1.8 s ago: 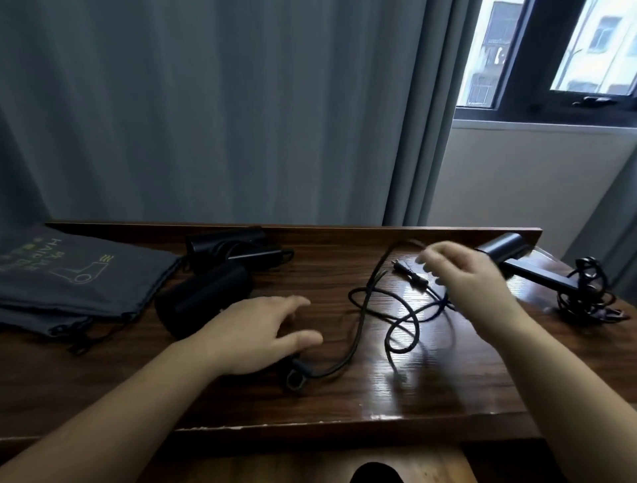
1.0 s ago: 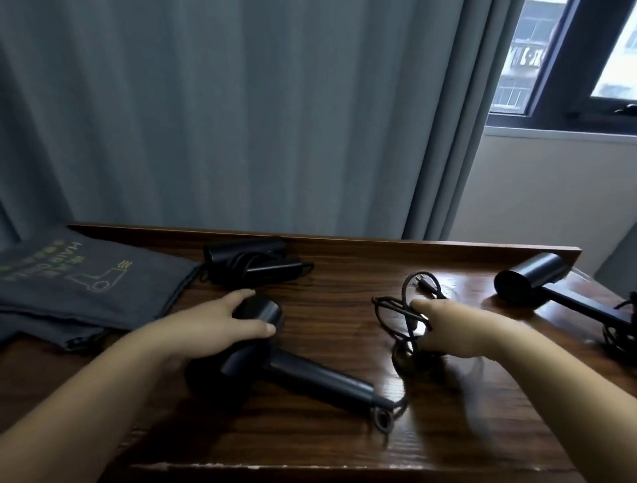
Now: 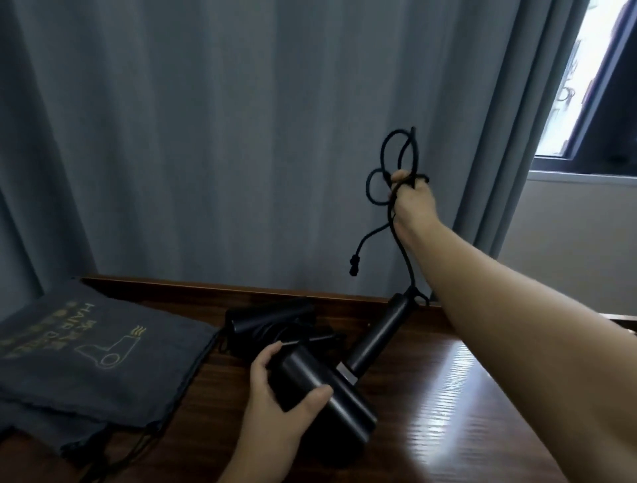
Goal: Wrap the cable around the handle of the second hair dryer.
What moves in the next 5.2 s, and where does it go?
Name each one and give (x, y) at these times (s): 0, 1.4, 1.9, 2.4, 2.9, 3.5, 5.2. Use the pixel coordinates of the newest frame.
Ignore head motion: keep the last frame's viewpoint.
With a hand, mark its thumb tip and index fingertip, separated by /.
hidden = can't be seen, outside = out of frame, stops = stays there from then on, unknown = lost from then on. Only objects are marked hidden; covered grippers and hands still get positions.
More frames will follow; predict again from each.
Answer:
black hair dryer with cord: (330, 390) (325, 449) (339, 439) (332, 473) (328, 481) (296, 431) (324, 450)
left hand: (333, 398)/(288, 339) (338, 479)/(306, 372) (346, 451)/(317, 370) (346, 474)/(328, 394) (335, 470)/(329, 404) (289, 427)/(279, 363) (341, 426)/(341, 401)
right hand: (400, 190)/(392, 180) (422, 339)/(405, 338) (452, 330)/(442, 333) (446, 318)/(429, 325) (402, 352)/(408, 341) (429, 302)/(423, 322) (420, 338)/(375, 358)

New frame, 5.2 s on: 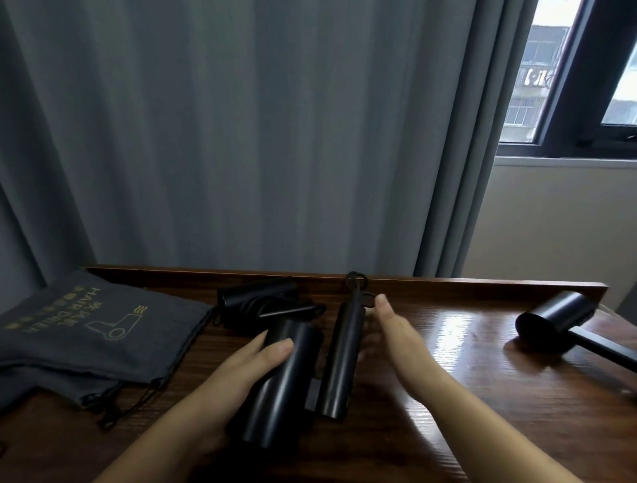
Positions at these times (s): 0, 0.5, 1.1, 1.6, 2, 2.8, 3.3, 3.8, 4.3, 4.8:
black hair dryer with cord: (297, 383) (299, 373) (287, 329) (261, 318) (293, 352) (280, 327) (254, 316) (295, 378) (290, 338) (253, 312)
left hand: (305, 357)/(310, 346) (256, 385)/(295, 344) (274, 296)/(281, 293) (267, 293)/(244, 276) (313, 364)/(290, 293) (265, 306)/(274, 277) (267, 294)/(236, 261) (305, 389)/(304, 316) (274, 320)/(290, 277) (257, 283)/(221, 265)
right hand: (375, 294)/(344, 317) (346, 307)/(337, 315) (307, 377)/(314, 371) (310, 432)/(304, 412) (331, 368)/(350, 358) (344, 367)/(349, 375) (304, 446)/(317, 453) (363, 307)/(367, 302) (351, 335)/(353, 353) (306, 428)/(326, 436)

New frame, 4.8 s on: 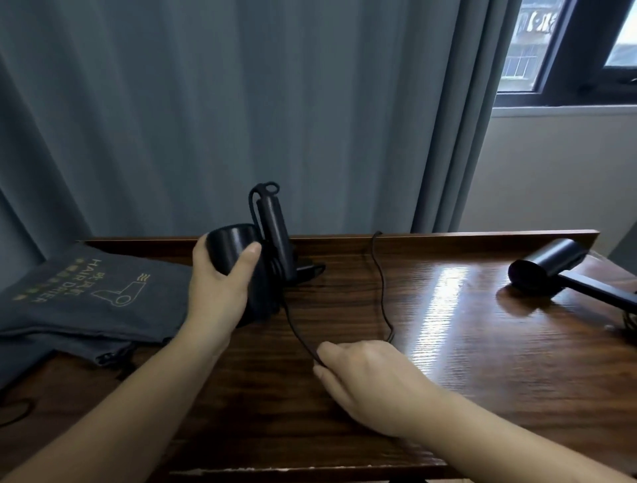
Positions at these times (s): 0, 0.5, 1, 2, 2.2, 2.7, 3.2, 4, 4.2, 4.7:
black hair dryer with cord: (254, 267) (295, 307) (293, 308) (294, 317) (298, 347) (277, 316) (255, 272) (306, 331) (307, 343) (279, 264)
left hand: (256, 239)/(218, 226) (307, 324)/(289, 251) (294, 291)/(294, 245) (304, 303)/(289, 259) (305, 313)/(309, 282) (256, 284)/(292, 273) (232, 231)/(232, 240) (312, 339)/(311, 270) (304, 340)/(315, 282) (258, 225)/(263, 223)
right hand: (312, 368)/(331, 374) (348, 265)/(354, 261) (359, 255)/(365, 265) (338, 304)/(346, 291) (357, 272)/(357, 269) (357, 278)/(366, 292) (317, 367)/(337, 377) (359, 265)/(359, 258) (381, 241)/(383, 240) (339, 316)/(351, 327)

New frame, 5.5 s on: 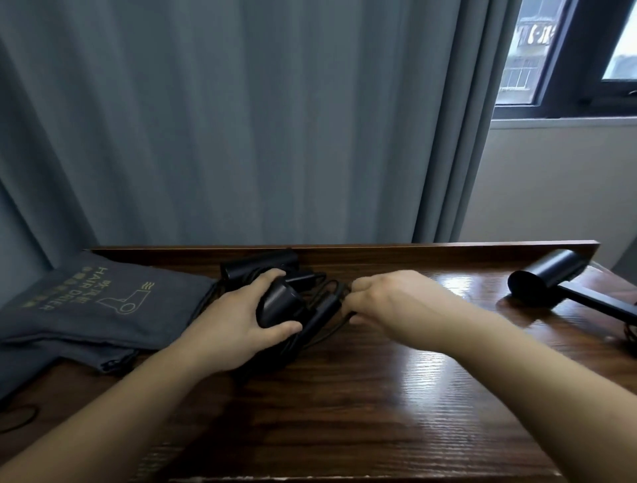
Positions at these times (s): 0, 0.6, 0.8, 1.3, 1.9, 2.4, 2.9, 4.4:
black hair dryer with cord: (287, 319) (270, 350) (272, 334) (272, 296) (300, 307) (306, 312) (331, 305) (373, 271)
left hand: (304, 324)/(288, 265) (278, 323)/(295, 289) (271, 303)/(292, 283) (255, 258)/(255, 267) (300, 286)/(276, 258) (310, 296)/(287, 260) (327, 288)/(307, 284) (355, 307)/(356, 294)
right hand: (342, 316)/(336, 312) (364, 295)/(368, 292) (355, 306)/(355, 305) (329, 338)/(324, 322) (335, 332)/(336, 324) (333, 313)/(342, 297) (337, 307)/(363, 266) (391, 289)/(388, 234)

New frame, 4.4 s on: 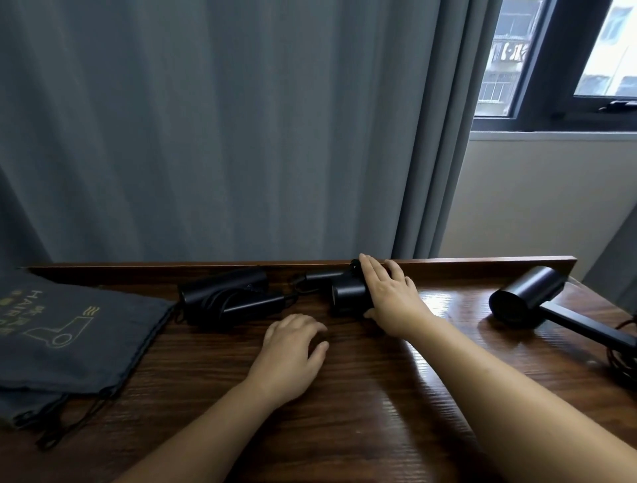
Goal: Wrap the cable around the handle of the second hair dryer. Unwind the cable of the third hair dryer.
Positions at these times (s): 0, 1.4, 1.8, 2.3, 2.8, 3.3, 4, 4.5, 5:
black hair dryer with cord: (348, 291) (364, 293) stops
black hair dryer with cord: (539, 302) (539, 302) (539, 302) (538, 302) (476, 348) (294, 371) (198, 359) (176, 360) (166, 362)
left hand: (327, 335)/(329, 319) (406, 359)/(408, 349) (497, 375)/(485, 368) (502, 384)/(487, 375) (458, 408)/(454, 369) (334, 431)/(342, 374) (193, 387)/(209, 345) (282, 365)/(282, 317) (272, 393)/(281, 322)
right hand: (368, 311)/(365, 251) (447, 356)/(446, 319) (595, 341)/outside (601, 363)/(602, 320) (585, 447)/(546, 379) (387, 445)/(353, 386) (280, 412)/(275, 333) (318, 356)/(308, 327) (325, 362)/(308, 344)

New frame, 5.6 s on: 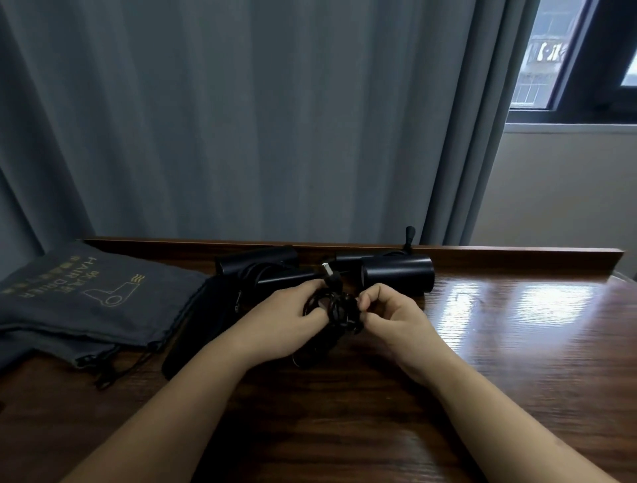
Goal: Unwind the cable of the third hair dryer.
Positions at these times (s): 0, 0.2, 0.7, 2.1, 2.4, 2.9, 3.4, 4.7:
black hair dryer with cord: (206, 324) (213, 319) (211, 323) (216, 316) (217, 320) (215, 329) (211, 329) (202, 337)
left hand: (336, 301)/(336, 275) (323, 288)/(346, 278) (323, 287)/(352, 284) (334, 324)/(349, 288) (328, 300)/(336, 282) (338, 310)/(355, 287) (338, 322)/(341, 308) (369, 332)/(368, 287)
right hand: (358, 317)/(358, 309) (359, 312)/(355, 289) (348, 313)/(337, 293) (365, 303)/(355, 294) (354, 312)/(340, 296) (341, 319)/(349, 311) (370, 295)/(348, 291) (411, 312)/(413, 302)

